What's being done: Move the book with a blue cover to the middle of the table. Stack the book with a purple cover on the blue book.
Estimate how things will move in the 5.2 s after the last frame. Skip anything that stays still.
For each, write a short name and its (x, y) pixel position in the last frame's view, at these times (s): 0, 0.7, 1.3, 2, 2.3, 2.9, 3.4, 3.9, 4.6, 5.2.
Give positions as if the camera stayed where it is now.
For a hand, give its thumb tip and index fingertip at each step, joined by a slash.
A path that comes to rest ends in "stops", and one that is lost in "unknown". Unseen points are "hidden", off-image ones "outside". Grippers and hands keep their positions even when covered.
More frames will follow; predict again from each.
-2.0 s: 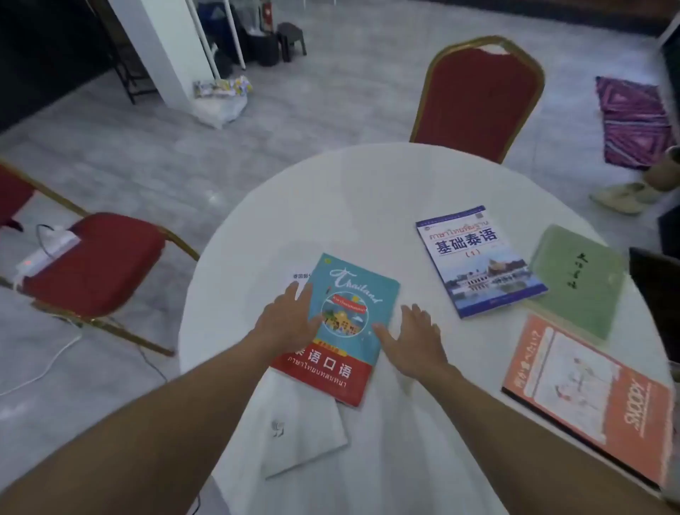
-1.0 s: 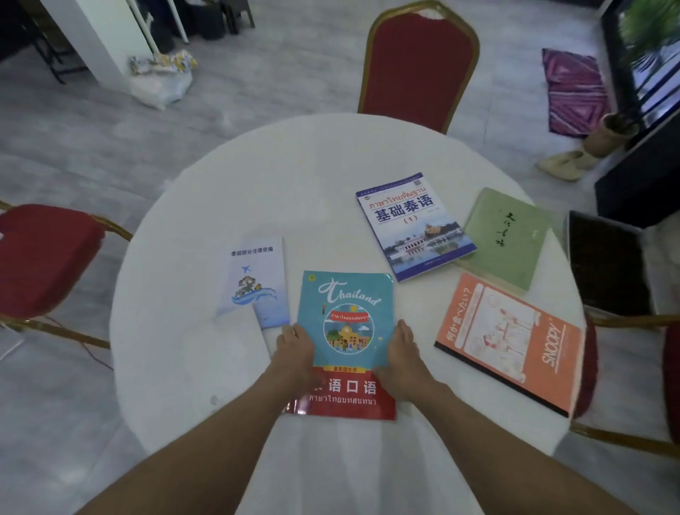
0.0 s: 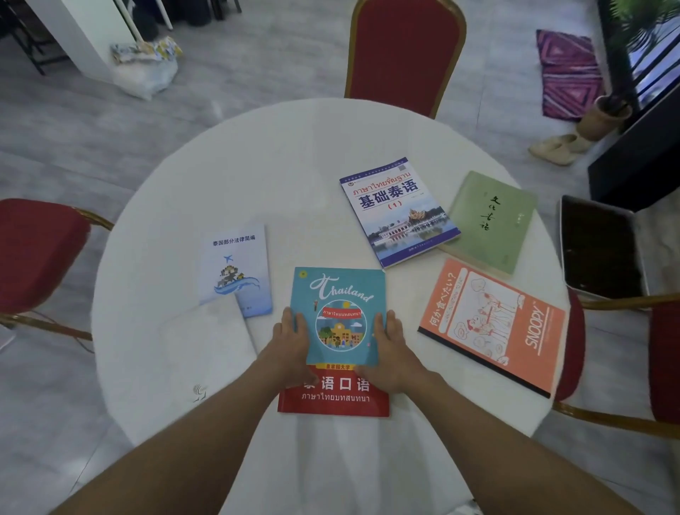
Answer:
teal and red Thailand book: (338, 339) (340, 339) (332, 354) (332, 354) (332, 354) (332, 354) (332, 354) hidden hidden hidden
purple and white Thai textbook: (397, 212) (397, 212) (397, 212) (398, 211) (412, 196) (373, 261) (343, 343) (336, 342) stops
left hand: (321, 376)/(300, 306) (313, 336)/(304, 299) (368, 247)/(349, 231) (389, 230)/(374, 225) (393, 215)/(376, 194) (331, 276)/(340, 240) (301, 352)/(301, 320) (299, 349)/(289, 321) stops
right hand: (352, 367)/(380, 310) (355, 350)/(380, 306) (420, 247)/(434, 229) (424, 227)/(433, 210) (435, 216)/(443, 198) (388, 276)/(411, 259) (359, 360)/(381, 340) (366, 349)/(388, 330) (364, 350)/(391, 324) (363, 349)/(390, 325)

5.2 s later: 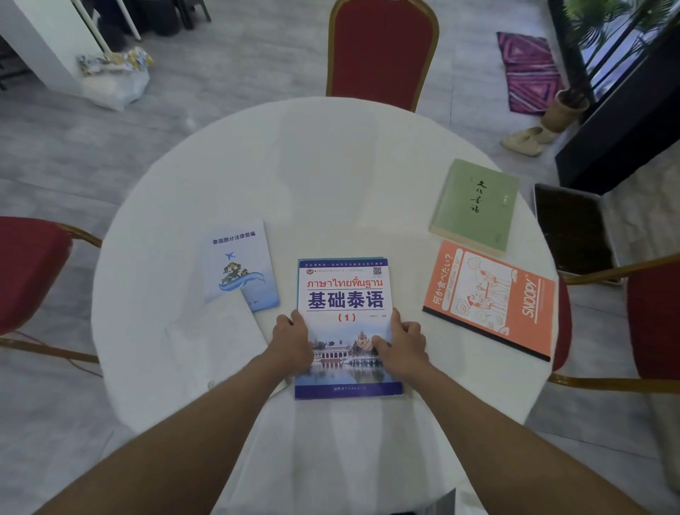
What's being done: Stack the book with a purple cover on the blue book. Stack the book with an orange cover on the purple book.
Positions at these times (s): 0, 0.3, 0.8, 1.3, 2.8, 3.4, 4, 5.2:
orange Snoopy notebook: (491, 298) (491, 298) (491, 298) (489, 300) (397, 310) (352, 334) (345, 330) (346, 329)
left hand: (312, 340)/(298, 311) (312, 343)/(298, 314) (386, 318)/(377, 293) (475, 330)/(460, 302) (361, 296)/(360, 285) (319, 324)/(307, 293) (313, 318)/(301, 305) (315, 323)/(300, 301)
right hand: (373, 333)/(395, 308) (373, 334)/(395, 308) (425, 321)/(441, 300) (508, 302)/(516, 277) (417, 323)/(429, 287) (372, 348)/(386, 324) (377, 337)/(389, 321) (379, 334)/(386, 311)

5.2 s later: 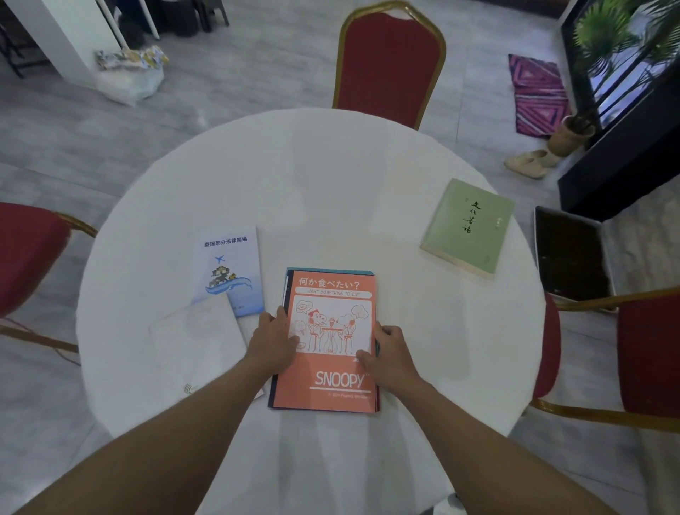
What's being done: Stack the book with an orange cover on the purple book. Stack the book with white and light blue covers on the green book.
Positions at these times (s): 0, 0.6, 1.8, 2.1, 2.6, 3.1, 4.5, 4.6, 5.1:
plain white book: (200, 354) (200, 354) (200, 354) (200, 354) (200, 354) (204, 365) (197, 328) (212, 309) (376, 272)
white and light blue booklet: (227, 273) (227, 273) (227, 273) (227, 273) (227, 273) (227, 273) (284, 236) (313, 233) (473, 265)
left hand: (298, 332)/(285, 308) (295, 327)/(283, 318) (294, 332)/(283, 318) (295, 337)/(287, 319) (268, 330)/(254, 308) (191, 355)/(148, 353) (162, 299)/(163, 289) (181, 280)/(179, 268) (359, 238)/(360, 226)
right hand: (359, 348)/(370, 325) (361, 347)/(368, 326) (359, 347)/(369, 327) (356, 344)/(367, 326) (345, 326)/(370, 295) (248, 297)/(271, 268) (308, 258)/(308, 231) (334, 259)/(335, 232) (491, 298)/(492, 270)

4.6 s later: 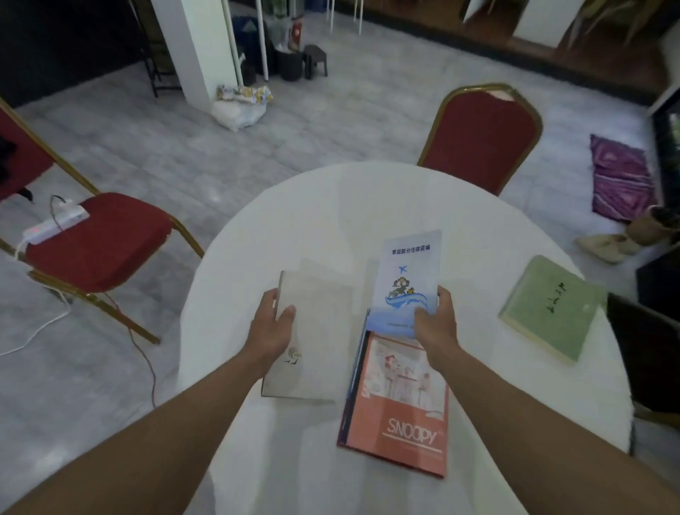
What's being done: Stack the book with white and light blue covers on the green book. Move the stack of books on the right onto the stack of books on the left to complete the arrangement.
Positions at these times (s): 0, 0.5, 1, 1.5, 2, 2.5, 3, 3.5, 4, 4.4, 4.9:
plain white book: (308, 336) (468, 336) (553, 319) (546, 305) (554, 306) (547, 300) hidden hidden hidden hidden hidden
white and light blue booklet: (406, 285) (564, 351) (609, 391) (598, 388) (607, 390) (614, 331) (554, 306) stops
left hand: (291, 304)/(290, 293) (453, 300)/(454, 288) (544, 286)/(541, 277) (550, 303)/(520, 275) (559, 312)/(523, 279) (528, 288)/(518, 291) (524, 296)/(514, 279) (529, 298)/(512, 289) (455, 313)/(438, 295) (377, 362)/(353, 352) (380, 370)/(370, 355)
right hand: (422, 313)/(426, 288) (581, 390)/(584, 360) (634, 431)/(637, 416) (620, 424)/(620, 411) (629, 424)/(631, 414) (634, 359)/(637, 352) (568, 327)/(581, 329) (572, 324)/(591, 323) (519, 336)/(534, 332) (428, 381)/(443, 378) (425, 390)/(436, 379)

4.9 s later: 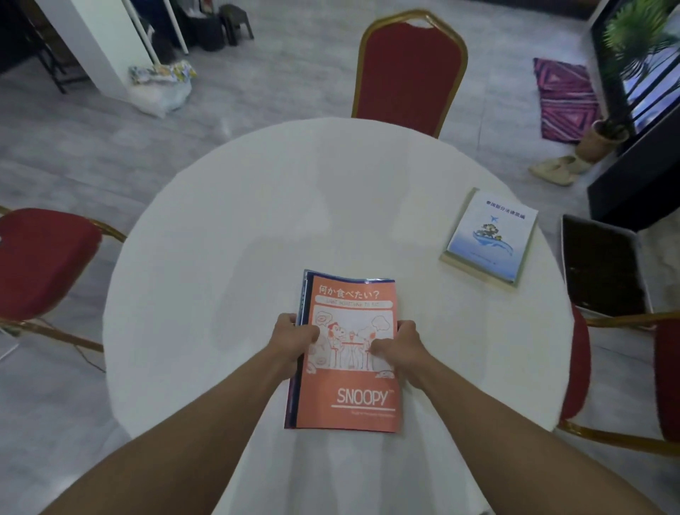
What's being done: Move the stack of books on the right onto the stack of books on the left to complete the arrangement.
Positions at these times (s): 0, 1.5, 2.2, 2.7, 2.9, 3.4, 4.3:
orange Snoopy notebook: (346, 350) (351, 309) (356, 301) (357, 300) (357, 278) (358, 251) (356, 245)
left hand: (318, 337)/(309, 323) (308, 312)/(303, 285) (317, 297)/(315, 278) (325, 286)/(314, 269) (327, 262)/(313, 244) (329, 239)/(319, 230) (353, 231)/(337, 214)
right hand: (369, 347)/(380, 334) (389, 320)/(392, 300) (396, 296)/(393, 285) (392, 287)/(388, 283) (391, 264)/(388, 260) (390, 243)/(392, 243) (407, 240)/(418, 236)

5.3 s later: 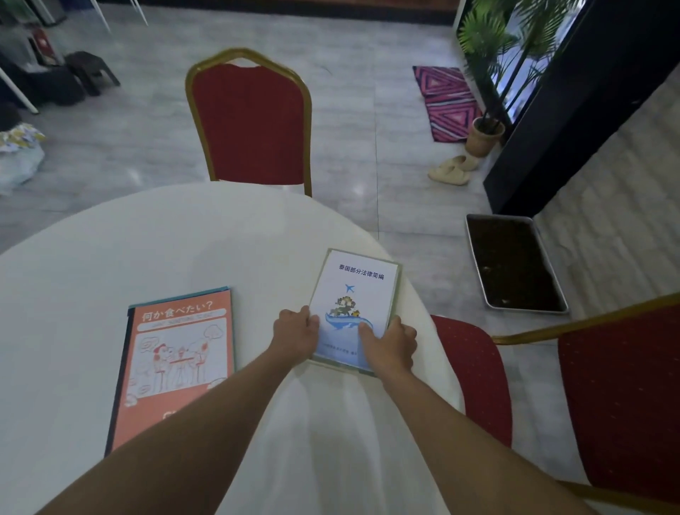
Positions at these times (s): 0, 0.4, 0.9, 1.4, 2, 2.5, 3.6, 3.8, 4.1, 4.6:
white and light blue booklet: (352, 310) (345, 329) (330, 374) (318, 387) (325, 405) (327, 401) (210, 371) (178, 374) (170, 381) (171, 382)
thick green book: (353, 311) (346, 330) (335, 366) (324, 322) (328, 355) (329, 348) (213, 363) (183, 367) (173, 375) (174, 377)
left hand: (307, 313)/(306, 322) (314, 336)/(305, 338) (306, 398)/(297, 383) (276, 412)/(285, 356) (294, 416)/(281, 366) (291, 413)/(282, 364) (166, 382)/(169, 367) (137, 383)/(146, 381) (129, 393)/(126, 388) (121, 379)/(121, 366)
right hand: (363, 323)/(385, 325) (358, 342)/(385, 339) (347, 389)/(380, 363) (347, 401)/(372, 340) (354, 411)/(364, 371) (356, 409)/(366, 367) (226, 361)/(252, 353) (196, 362)/(223, 357) (193, 370)/(219, 363) (195, 359)/(231, 335)

